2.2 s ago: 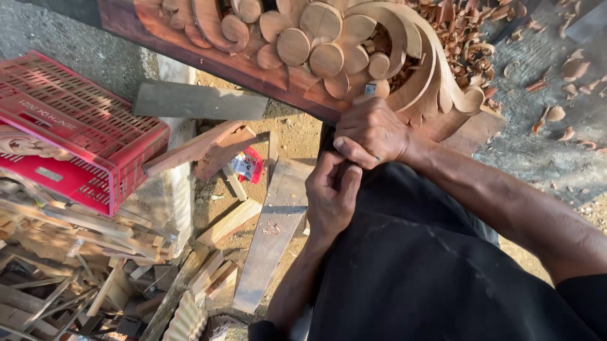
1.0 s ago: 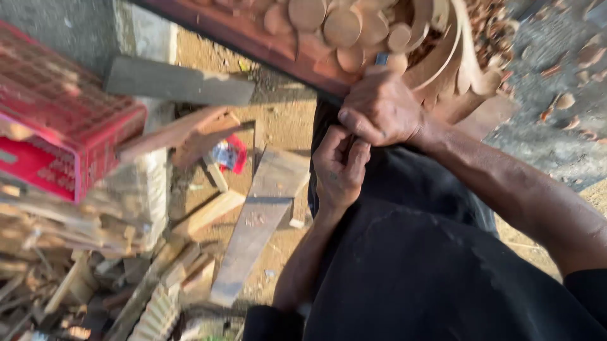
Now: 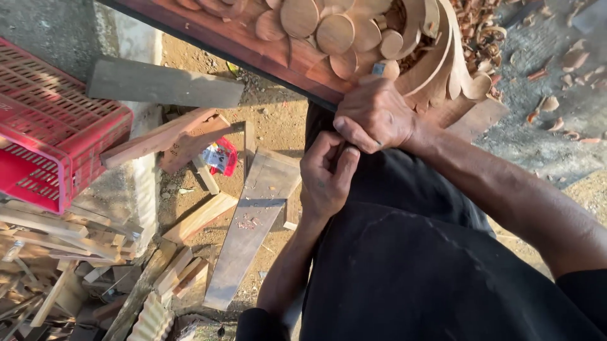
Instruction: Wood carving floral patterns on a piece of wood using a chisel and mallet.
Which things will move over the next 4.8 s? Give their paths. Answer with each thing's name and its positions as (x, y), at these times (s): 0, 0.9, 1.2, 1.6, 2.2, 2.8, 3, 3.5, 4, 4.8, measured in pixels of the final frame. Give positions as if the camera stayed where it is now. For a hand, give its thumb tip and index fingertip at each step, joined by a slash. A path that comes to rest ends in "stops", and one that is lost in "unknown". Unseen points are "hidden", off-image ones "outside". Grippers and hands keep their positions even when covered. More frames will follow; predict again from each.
narrow chisel with brown handle: (362, 114) (354, 117) (350, 116) (349, 126) (350, 121) (349, 112) (349, 116) (350, 121) (370, 115) (399, 117)
left hand: (355, 146)/(352, 145) (348, 155)/(348, 149) (351, 154)/(351, 151) (345, 155)/(344, 148) (347, 154)/(346, 147) (350, 149)/(347, 140) (350, 150)/(350, 138) (349, 147)/(349, 144) (355, 149)/(352, 148) (363, 144)/(358, 143)
right hand: (341, 124)/(358, 125) (334, 135)/(353, 132) (335, 131)/(352, 130) (331, 132)/(349, 131) (319, 140)/(340, 131) (321, 123)/(344, 123) (324, 129)/(343, 123) (322, 123)/(345, 123) (329, 117)/(347, 117) (344, 117)/(358, 116)

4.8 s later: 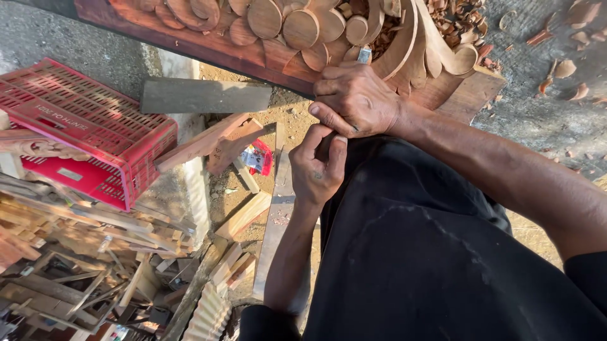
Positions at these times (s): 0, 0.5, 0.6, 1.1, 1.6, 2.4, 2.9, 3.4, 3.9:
carved floral wooden panel: (294, 6) (294, 6) (294, 6) (294, 6) outside outside outside outside outside
narrow chisel with brown handle: (345, 106) (352, 94) (353, 91) (437, 111) (503, 3) outside hidden hidden hidden
left hand: (340, 136)/(337, 135) (345, 132)/(341, 128) (345, 132)/(341, 128) (293, 103)/(292, 78) outside outside outside (199, 119)/(207, 76) unknown
right hand: (313, 113)/(330, 110) (319, 113)/(335, 109) (318, 108)/(340, 106) (429, 70)/(427, 80) (522, 27)/(475, 51) outside/(498, 16) outside (361, 130)/(370, 114) (384, 155)/(376, 150)

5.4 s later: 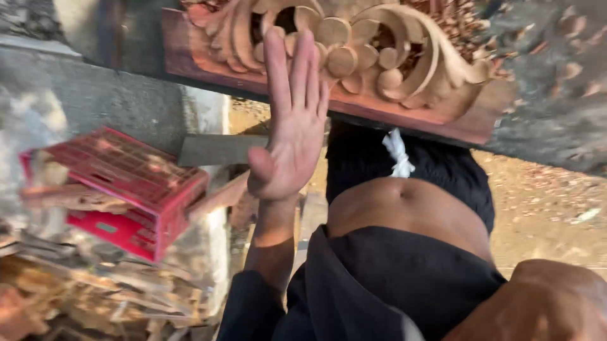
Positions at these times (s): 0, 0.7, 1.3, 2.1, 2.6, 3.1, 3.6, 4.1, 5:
left hand: (238, 155)/(267, 46) (450, 269)/(426, 204) (413, 281)/(387, 234) (421, 264)/(380, 207) (463, 245)/(396, 187) (351, 267)/(331, 200) (358, 254)/(346, 184) (341, 236)/(343, 172) (351, 225)/(360, 165)
right hand: (565, 210)/(567, 193) (416, 201)/(403, 179) (369, 219)/(357, 201) (376, 216)/(369, 206) (411, 206)/(405, 198) (414, 201)/(406, 190) (420, 214)/(398, 211) (424, 210)/(396, 207) (432, 202)/(418, 202)

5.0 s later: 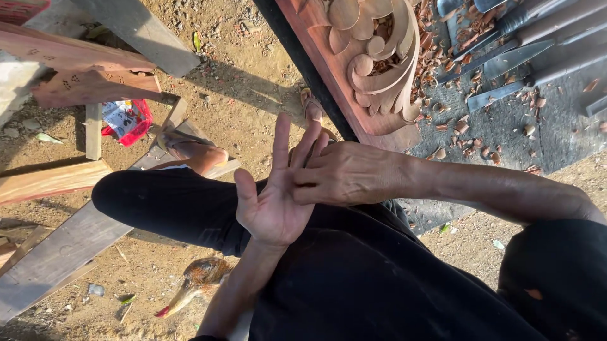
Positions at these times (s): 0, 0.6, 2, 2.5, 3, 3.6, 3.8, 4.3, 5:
wide chisel with pale handle: hidden hidden hidden hidden hidden (366, 111) (363, 104) (365, 100) (366, 97)
left hand: (231, 173)/(286, 117) (244, 163)/(307, 112) (185, 223)/(185, 220) (212, 190)/(209, 205) (228, 217)/(226, 211) (348, 141)/(352, 115) (344, 132)/(347, 115) (350, 121)/(345, 117) (353, 117)/(348, 111)
right hand: (320, 202)/(309, 195) (332, 199)/(325, 190) unknown

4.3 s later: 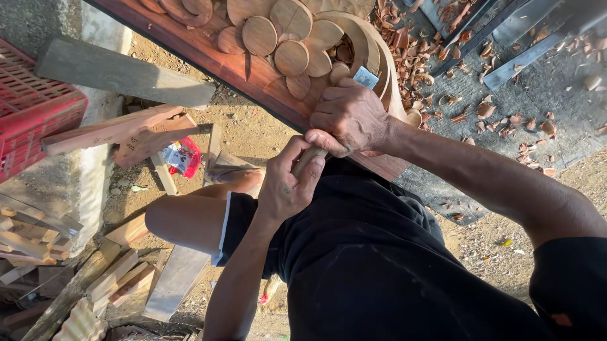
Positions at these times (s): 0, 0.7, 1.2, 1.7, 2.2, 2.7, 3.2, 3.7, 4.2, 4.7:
wide chisel with pale handle: (333, 125) (333, 121) (334, 120) (344, 142) (343, 132) (338, 128) (339, 127) (336, 131) (338, 130) (343, 125)
left hand: (320, 159)/(317, 150) (322, 153)/(319, 142) (321, 150)/(317, 142) (335, 182)/(334, 165) (334, 168)/(331, 150) (325, 160)/(324, 144) (325, 157)/(324, 143) (306, 176)/(297, 182) (322, 170)/(313, 158) (333, 160)/(329, 143)
right hand: (306, 138)/(331, 128) (314, 125)/(329, 124) (311, 123)/(331, 122) (323, 169)/(342, 145) (317, 143)/(336, 134) (313, 135)/(334, 130) (316, 126)/(333, 126) (318, 125)/(338, 128) stops

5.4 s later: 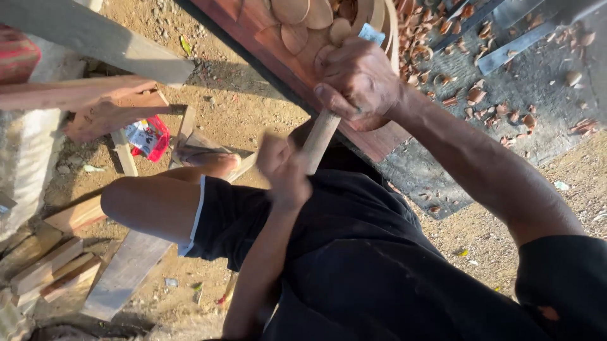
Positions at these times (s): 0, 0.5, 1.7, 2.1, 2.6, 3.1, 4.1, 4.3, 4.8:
wide chisel with pale handle: (339, 102) (342, 94) outside outside outside stops
small chisel with dark handle: hidden hidden hidden hidden hidden hidden outside outside (343, 137)
left hand: (303, 149)/(296, 147) (315, 152)/(305, 160) (299, 165)/(290, 142) (290, 184)/(282, 164) (157, 173)/(158, 168) (204, 161)/(204, 158) (202, 153)/(205, 155) (224, 150)/(226, 142) (324, 188)/(322, 159)
right hand: (329, 84)/(350, 91) (330, 82)/(348, 89) outside outside outside outside outside outside (322, 182)/(330, 144)

